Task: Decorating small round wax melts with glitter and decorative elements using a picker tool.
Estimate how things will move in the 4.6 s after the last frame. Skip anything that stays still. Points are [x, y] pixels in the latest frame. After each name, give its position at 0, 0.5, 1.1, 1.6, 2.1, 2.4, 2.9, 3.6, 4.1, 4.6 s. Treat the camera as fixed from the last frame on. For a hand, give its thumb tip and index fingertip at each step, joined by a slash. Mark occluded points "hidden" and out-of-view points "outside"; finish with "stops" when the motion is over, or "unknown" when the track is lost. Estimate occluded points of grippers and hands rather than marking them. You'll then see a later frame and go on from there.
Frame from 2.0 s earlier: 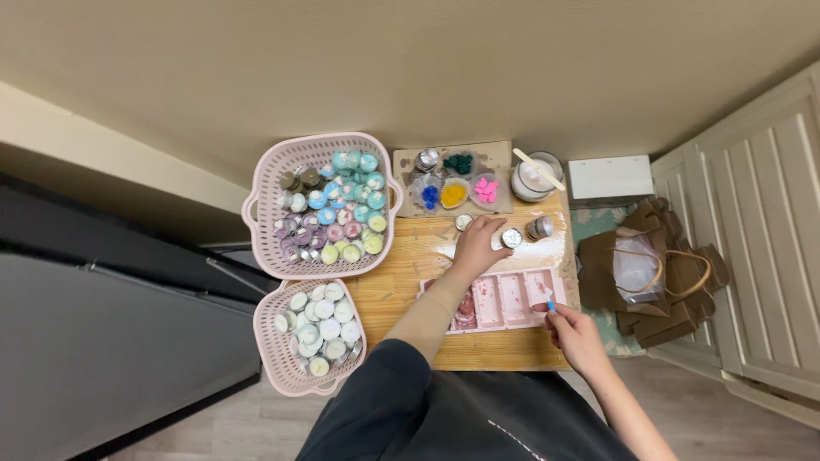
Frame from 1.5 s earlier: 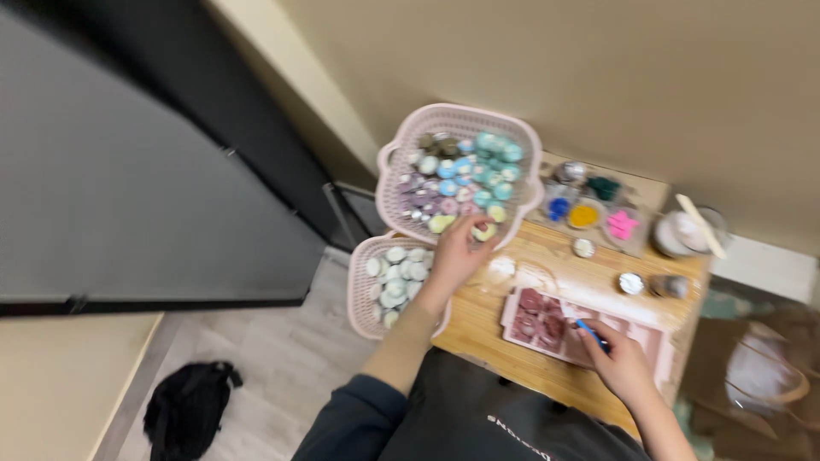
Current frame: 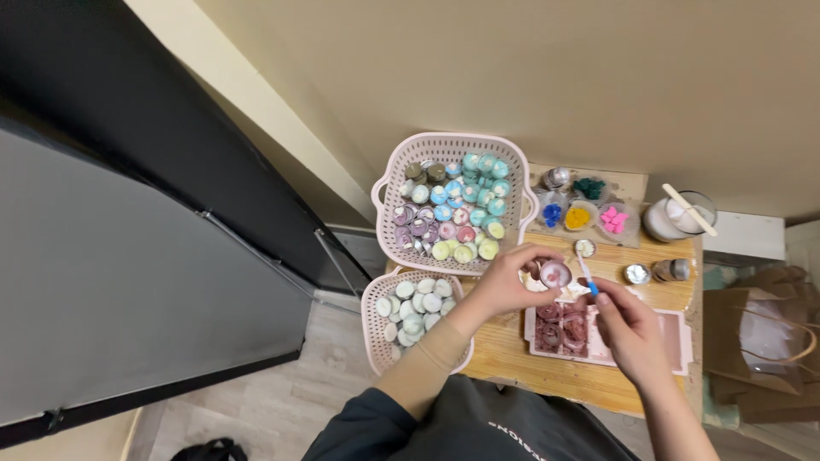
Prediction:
blue picker tool: [592, 287] [607, 304] [611, 297] [619, 305] [629, 317] [620, 328] [615, 336] [608, 334] [594, 331] [604, 324]
small metal tealight tin: [552, 275] [594, 309] [609, 317] [588, 312] [587, 320] [586, 328] [581, 339] [582, 341] [583, 341] [588, 338]
round pink wax melt: [553, 274] [595, 308] [610, 316] [590, 311] [588, 318] [587, 326] [583, 339] [583, 340] stops
left hand: [557, 292]/[560, 261] [588, 323]/[593, 293] [602, 326]/[605, 298] [590, 317]/[588, 287] [596, 320]/[586, 298] [588, 323]/[586, 307] [582, 341]/[581, 322] [580, 347]/[585, 331] [580, 347]/[583, 330] [589, 341]/[589, 323]
right hand: [600, 299]/[587, 284] [614, 310]/[593, 301] [621, 307]/[601, 301] [632, 321]/[625, 306] [647, 334]/[637, 319] [648, 348]/[626, 332] [655, 356]/[615, 332] [633, 350]/[603, 325] [623, 347]/[591, 319] [611, 335]/[607, 329]

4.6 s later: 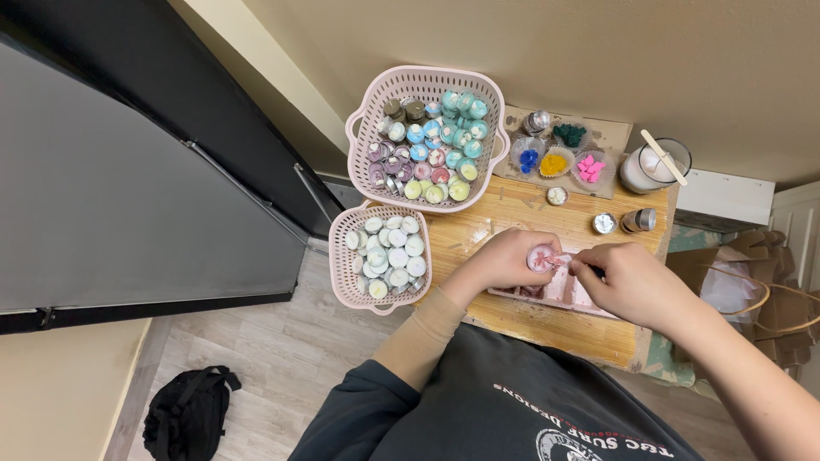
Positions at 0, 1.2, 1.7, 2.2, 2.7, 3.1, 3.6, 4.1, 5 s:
blue picker tool: [569, 260] [585, 261] [578, 274] [574, 271] [566, 270] [555, 270] [547, 269] stops
left hand: [553, 277]/[556, 260] [553, 282]/[555, 262] [548, 293]/[558, 276] [557, 289]/[555, 250] [531, 237]/[550, 252] [528, 240]/[547, 251] stops
right hand: [574, 270]/[573, 266] [593, 273]/[617, 269] [599, 289]/[589, 271] [581, 286]/[581, 273] [572, 282]/[570, 269] [561, 280]/[557, 266] [553, 283]/[549, 272] [549, 280]/[545, 271] [549, 278]/[548, 269]

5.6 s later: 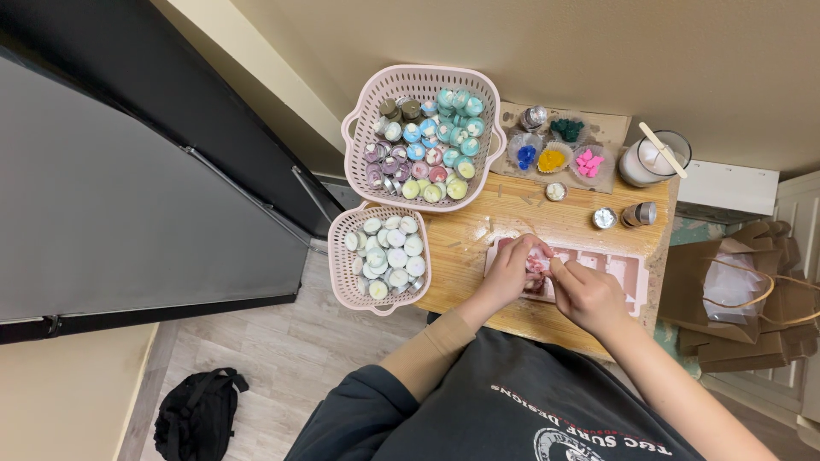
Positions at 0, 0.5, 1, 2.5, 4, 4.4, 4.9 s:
blue picker tool: [547, 262] [546, 266] [544, 266] [543, 259] [540, 271] [541, 269] [568, 274]
small metal tealight tin: [534, 261] [533, 256] [532, 257] [528, 253] [513, 253] [520, 257] [528, 256]
round pink wax melt: [537, 262] [535, 257] [535, 258] [530, 253] [515, 254] [523, 258] [532, 256]
left hand: [529, 241]/[546, 254] [526, 244]/[540, 244] [522, 241]/[537, 243] [522, 244]/[536, 240] [511, 235]/[523, 252] [520, 236]/[535, 257] [531, 272]/[540, 248]
right hand: [558, 276]/[551, 261] [552, 272]/[551, 278] [548, 272]/[543, 276] [547, 265]/[547, 271] [548, 280]/[557, 289] [549, 276]/[548, 278] [563, 279]/[567, 278]

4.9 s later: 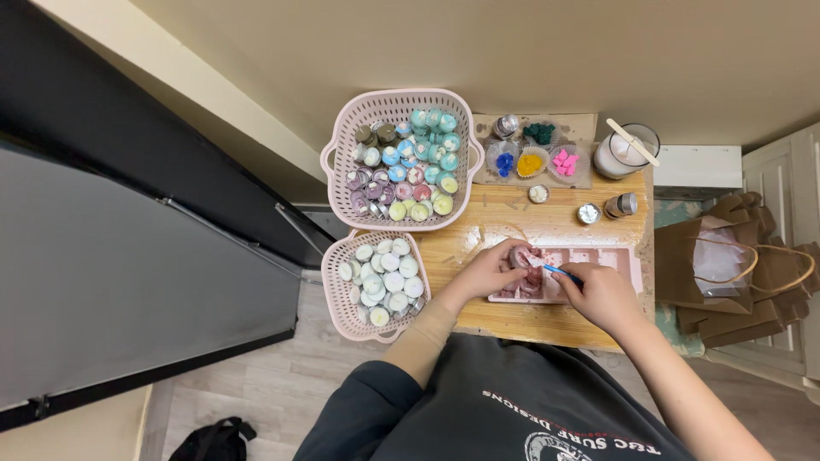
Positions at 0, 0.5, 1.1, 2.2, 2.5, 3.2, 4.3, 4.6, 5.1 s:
blue picker tool: [560, 271] [546, 276] [558, 279] [572, 274] [585, 261] [546, 245] [550, 264] [576, 250] [606, 253]
small metal tealight tin: [519, 259] [517, 269] [500, 263] [506, 265] [507, 262] [532, 285] [539, 284] [524, 263] [523, 268]
round pink wax melt: [523, 259] [521, 269] [504, 261] [508, 263] [508, 260] [533, 283] [541, 284] [525, 262] [526, 268]
left hand: [524, 274]/[529, 249] [520, 283]/[522, 254] [505, 275]/[508, 248] [519, 281]/[514, 255] [521, 278]/[513, 252] [538, 307]/[546, 279] [542, 312]/[551, 279] [534, 282]/[535, 249] [543, 282]/[538, 260]
right hand: [557, 278]/[560, 275] [551, 285]/[554, 288] [565, 284]/[562, 284] [577, 281]/[578, 273] [584, 262]/[577, 261] [643, 220]/[563, 231] [561, 273]/[552, 260] [594, 261]/[590, 250] [594, 258]/[588, 252]

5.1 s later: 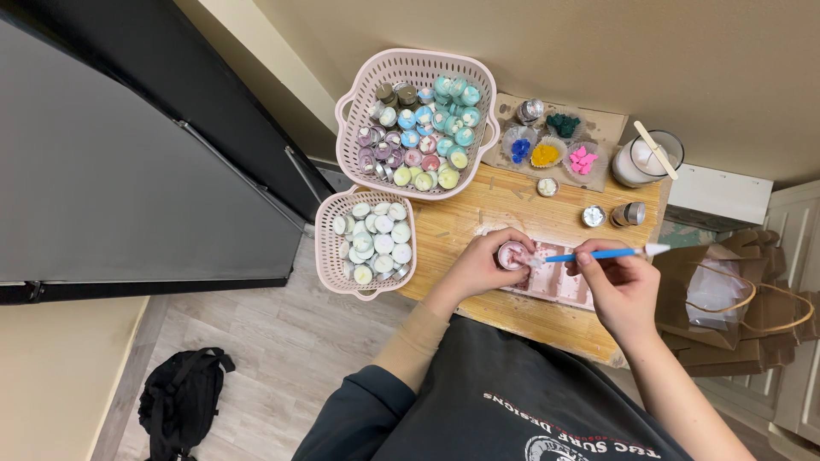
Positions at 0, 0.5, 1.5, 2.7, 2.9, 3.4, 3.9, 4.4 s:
blue picker tool: [596, 255] [589, 252] [574, 255] [545, 264] [549, 265] [544, 265] stops
small metal tealight tin: [511, 256] [515, 261] [513, 262] [520, 260] [528, 252] stops
round pink wax melt: [514, 256] [517, 261] [514, 262] [525, 260] stops
left hand: [528, 273]/[528, 251] [535, 276]/[529, 258] [523, 280]/[525, 261] [541, 283]/[539, 246] [516, 261]/[537, 238] [510, 260]/[532, 229] [512, 261]/[535, 229] [513, 264]/[538, 234]
right hand: [583, 258]/[579, 252] [588, 246]/[576, 250] [622, 238]/[655, 213] [550, 279]/[545, 270] [550, 271]/[552, 264] [545, 270]/[548, 263] stops

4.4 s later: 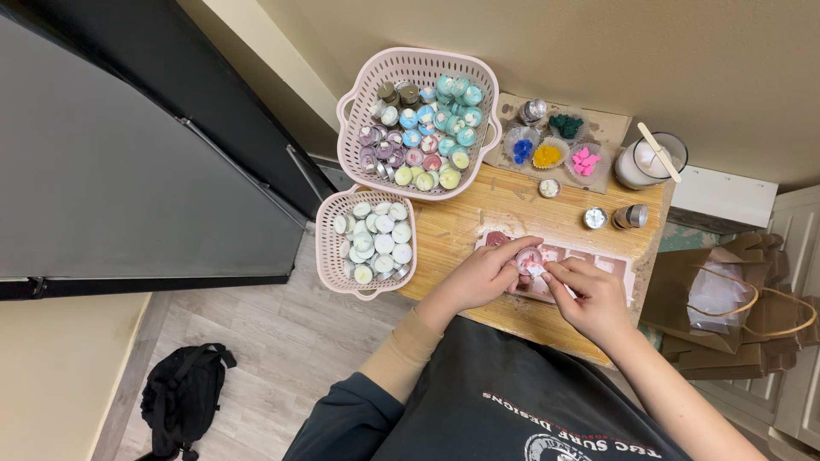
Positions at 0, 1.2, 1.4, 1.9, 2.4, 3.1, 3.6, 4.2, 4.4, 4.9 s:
blue picker tool: [542, 270] [546, 273] [547, 273] [546, 274] [545, 275] [557, 282] [557, 279] [546, 266] stops
small metal tealight tin: [528, 261] [532, 260] [533, 260] [532, 259] [529, 260] [518, 262] [501, 264] [496, 267] [499, 263] [519, 282]
left hand: [514, 268]/[540, 238] [517, 266]/[547, 245] [517, 266]/[546, 245] [516, 264]/[547, 244] [513, 261]/[541, 242] [514, 279]/[523, 249] [499, 283]/[507, 246] [495, 285]/[502, 255] [499, 281]/[503, 253] [518, 306]/[526, 273]

